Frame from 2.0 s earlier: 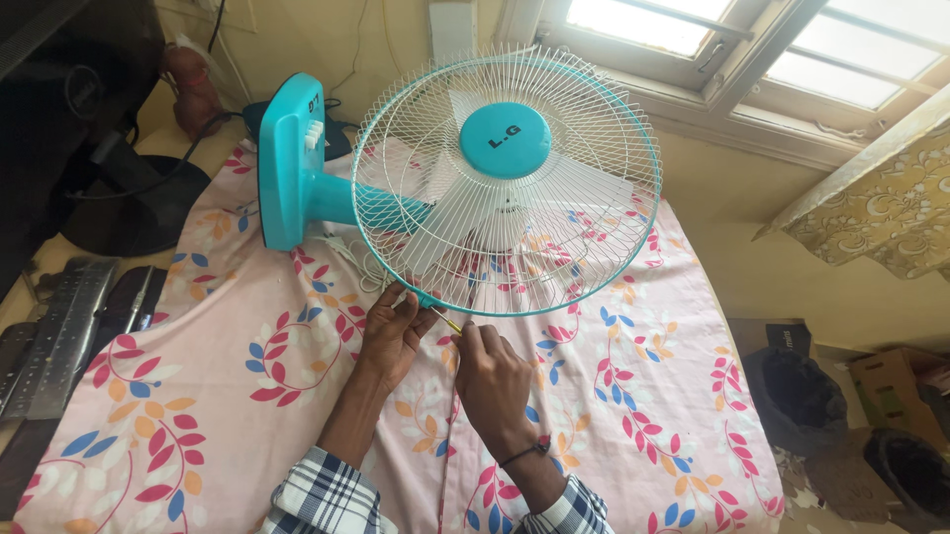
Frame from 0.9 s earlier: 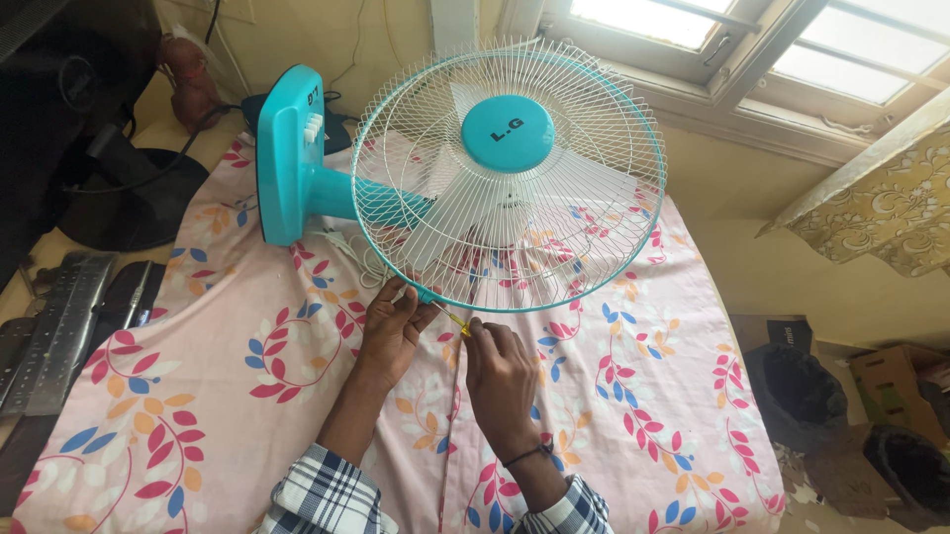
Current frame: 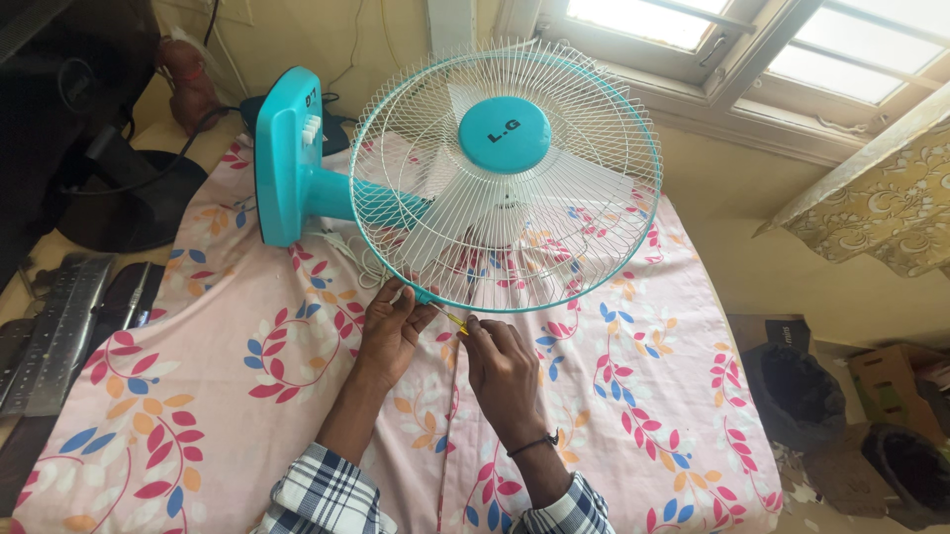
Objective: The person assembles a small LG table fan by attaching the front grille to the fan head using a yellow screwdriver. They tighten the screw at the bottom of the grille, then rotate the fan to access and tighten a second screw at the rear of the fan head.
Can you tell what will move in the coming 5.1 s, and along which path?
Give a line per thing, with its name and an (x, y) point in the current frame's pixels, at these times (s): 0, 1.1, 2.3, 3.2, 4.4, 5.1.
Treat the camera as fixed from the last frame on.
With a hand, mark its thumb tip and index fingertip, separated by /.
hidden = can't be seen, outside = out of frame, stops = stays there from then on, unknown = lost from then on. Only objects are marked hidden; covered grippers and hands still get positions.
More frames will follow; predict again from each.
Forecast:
right hand: (464, 336)/(468, 317) (459, 331)/(463, 337) (456, 336)/(460, 330) (455, 337)/(461, 323) (461, 337)/(455, 319) (481, 337)/(471, 337)

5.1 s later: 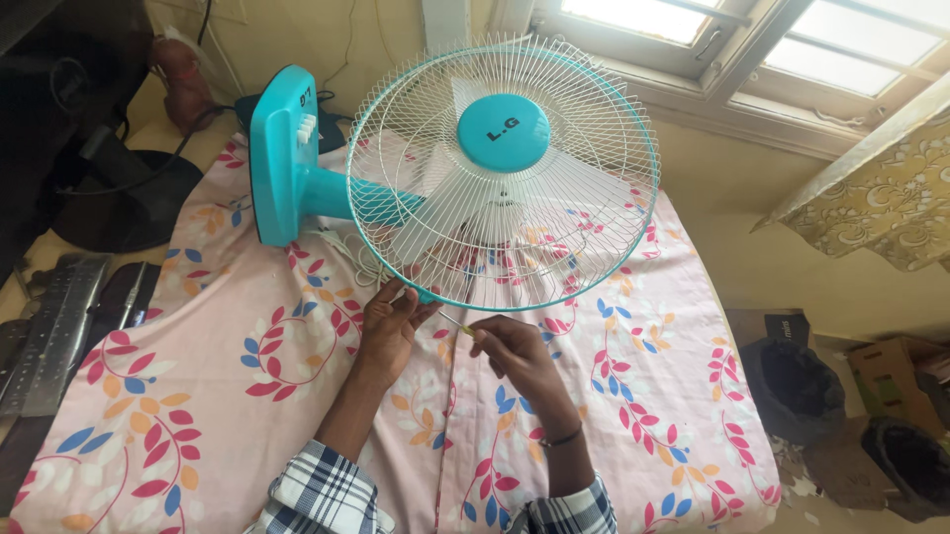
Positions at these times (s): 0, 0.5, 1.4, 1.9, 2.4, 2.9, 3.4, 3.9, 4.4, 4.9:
yellow screwdriver: (468, 331) (554, 325) (584, 346) stops
left hand: (411, 292)/(417, 269) (415, 287)/(407, 275) (412, 301)/(401, 294) (422, 306)/(407, 269) (421, 301)/(408, 269) (420, 275)/(420, 238) (408, 247)/(411, 225) (411, 224)/(408, 204) (421, 237)/(421, 215) (425, 235)/(427, 212)
right hand: (480, 334)/(470, 334) (553, 333)/(554, 320) (564, 307)/(578, 278) (583, 305)/(536, 277) (567, 306)/(540, 273) (544, 308)/(532, 279) (542, 304)/(510, 296) (538, 304)/(514, 282) (570, 303)/(534, 270) (552, 308)/(526, 268)

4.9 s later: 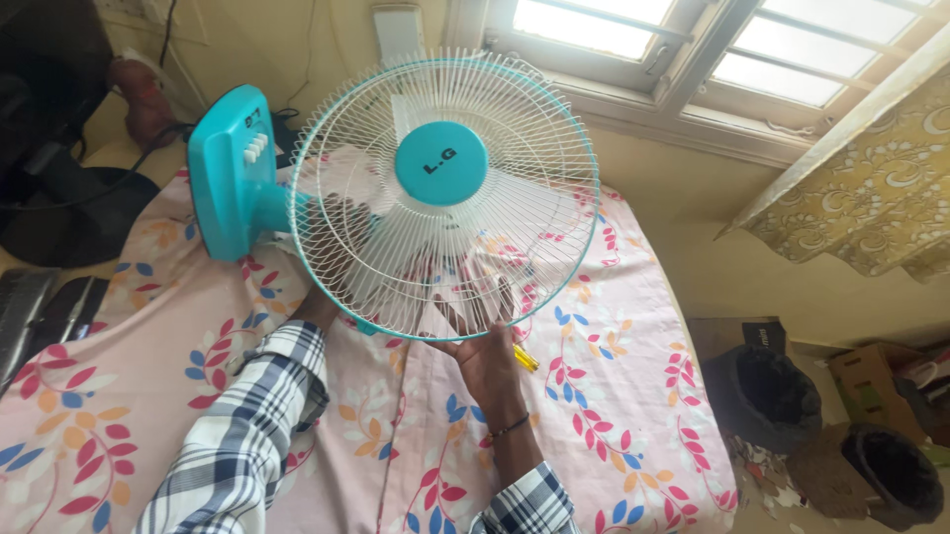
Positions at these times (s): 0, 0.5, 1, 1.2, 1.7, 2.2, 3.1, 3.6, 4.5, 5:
turquoise and white table fan: (413, 209) (430, 214) (472, 240) (475, 256) (473, 256) (453, 244) (451, 231) (446, 227) (449, 234) (450, 238)
left hand: (382, 253)/(383, 230) (373, 252)/(374, 229) (411, 287)/(406, 259) (410, 301)/(410, 275) (412, 290)/(411, 266) (398, 294)/(404, 262) (408, 299)/(404, 261) (407, 296)/(405, 257) (410, 291)/(401, 271) (409, 287)/(398, 279)
right hand: (499, 324)/(477, 284) (514, 323)/(498, 282) (592, 349)/(572, 308) (595, 356)/(580, 314) (604, 348)/(576, 310) (598, 313)/(571, 289) (493, 288)/(513, 262) (477, 295)/(511, 261) stops

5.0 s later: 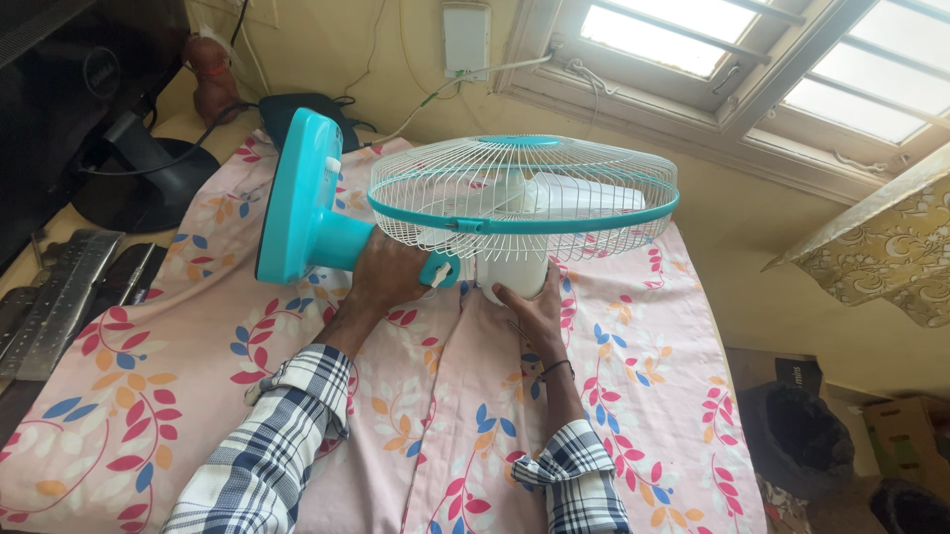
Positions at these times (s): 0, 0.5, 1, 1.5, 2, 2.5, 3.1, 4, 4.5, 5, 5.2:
turquoise and white table fan: (478, 227) (478, 229) (476, 232) (479, 247) (479, 252) (475, 257) (484, 247) stops
left hand: (432, 271)/(423, 261) (431, 267)/(430, 243) (436, 317)/(430, 270) (439, 321)/(435, 279) (433, 317)/(442, 286) (430, 324)/(444, 282) (425, 313)/(424, 273) stops
right hand: (497, 288)/(529, 260) (497, 297)/(540, 262) (520, 302)/(552, 269) (517, 312)/(548, 278) (513, 316)/(546, 274) (507, 325)/(527, 288) (502, 310)/(543, 282) (507, 307)/(549, 278) (542, 314)/(552, 292) (549, 382)/(546, 370) (547, 379)/(552, 363)

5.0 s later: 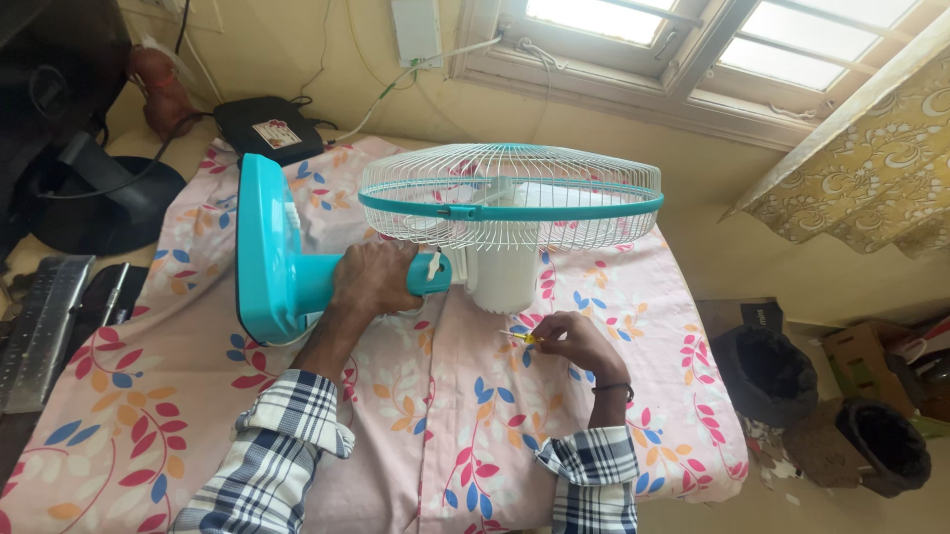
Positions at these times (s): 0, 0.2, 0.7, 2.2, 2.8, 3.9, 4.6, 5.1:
right hand: (538, 349)/(534, 338) (536, 346)/(539, 331) (462, 309)/(455, 284) (464, 276)/(467, 262) (442, 263)/(442, 294) (437, 280)/(442, 259) (441, 294)/(417, 268) (436, 258)/(438, 268)

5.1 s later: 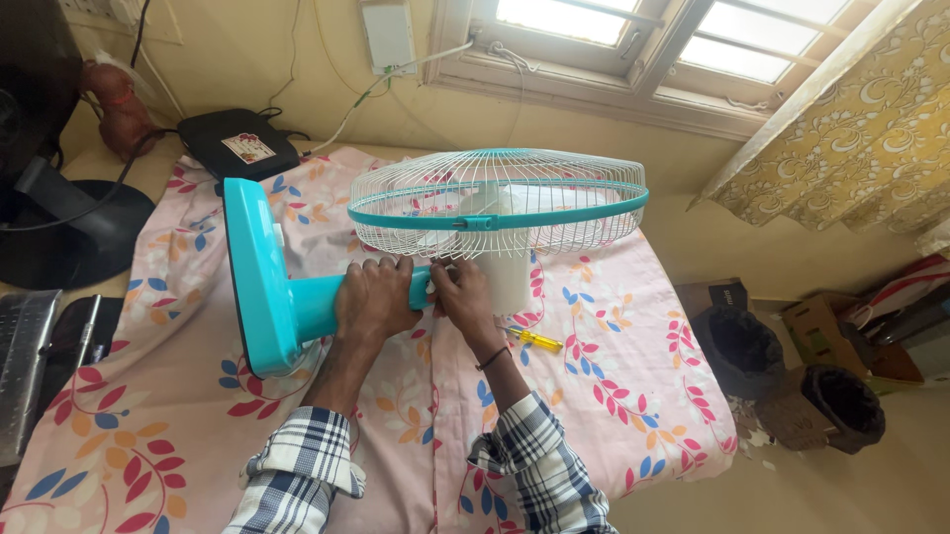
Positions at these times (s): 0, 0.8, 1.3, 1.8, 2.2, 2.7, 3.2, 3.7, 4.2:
right hand: (434, 265)/(435, 274) (436, 271)/(440, 301) (436, 295)/(427, 277) (438, 277)/(438, 273) (435, 285)/(445, 284) (451, 301)/(431, 278) (446, 270)/(444, 273) (444, 301)/(410, 269) (433, 284)/(443, 300)

